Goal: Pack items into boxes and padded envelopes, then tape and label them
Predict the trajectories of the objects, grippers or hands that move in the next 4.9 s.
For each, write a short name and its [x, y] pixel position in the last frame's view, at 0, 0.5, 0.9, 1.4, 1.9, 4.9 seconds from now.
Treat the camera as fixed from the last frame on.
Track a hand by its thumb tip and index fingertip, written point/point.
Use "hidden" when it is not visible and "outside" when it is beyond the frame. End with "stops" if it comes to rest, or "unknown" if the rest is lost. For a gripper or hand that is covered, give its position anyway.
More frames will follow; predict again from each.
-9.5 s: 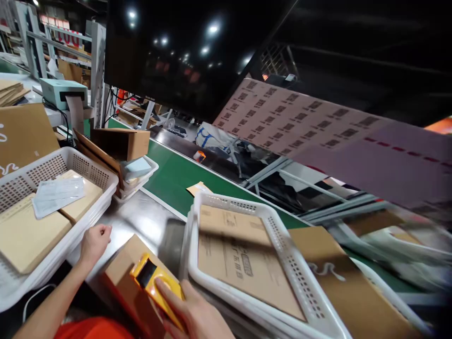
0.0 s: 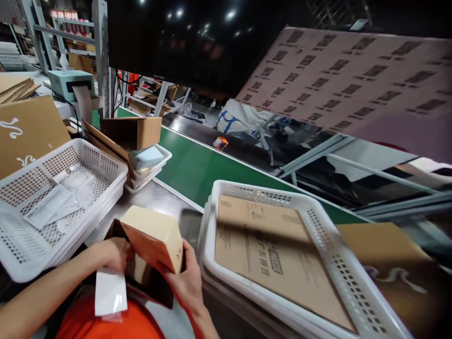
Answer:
small brown cardboard shipping box: [141, 268] [134, 261] [128, 254] [121, 253] [118, 251] [106, 241]
large beige product box: [153, 239] [135, 242] [140, 246] [138, 245] [134, 241] [132, 252]
clear plastic packets: [52, 206] [52, 206] [52, 206] [52, 206] [52, 206] [45, 212]
white shipping label: [111, 292] [108, 294] [106, 296] [102, 299] [107, 298] [4, 243]
right hand: [159, 260]/[174, 239] [155, 258]/[154, 237] [169, 260]/[152, 229] [156, 275]/[148, 232] [143, 265]/[141, 229] [69, 216]/[55, 203]

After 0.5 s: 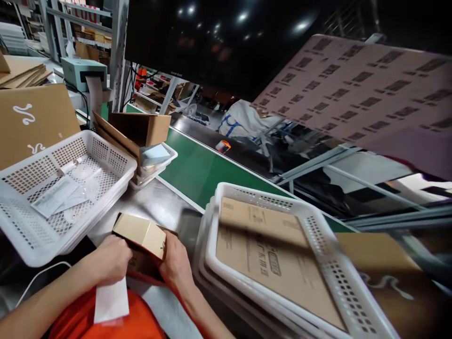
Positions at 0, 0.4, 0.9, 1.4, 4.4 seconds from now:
small brown cardboard shipping box: [143, 254] [139, 248] [134, 246] [131, 244] [119, 233]
large beige product box: [141, 236] [146, 240] [144, 240] [140, 236] [136, 246]
clear plastic packets: [60, 196] [60, 196] [60, 196] [60, 196] [51, 202]
white shipping label: [114, 284] [113, 286] [111, 289] [115, 288] [17, 229]
right hand: [159, 252]/[160, 233] [174, 256]/[160, 225] [161, 269]/[154, 227] [150, 259]/[147, 224] [75, 207]/[61, 193]

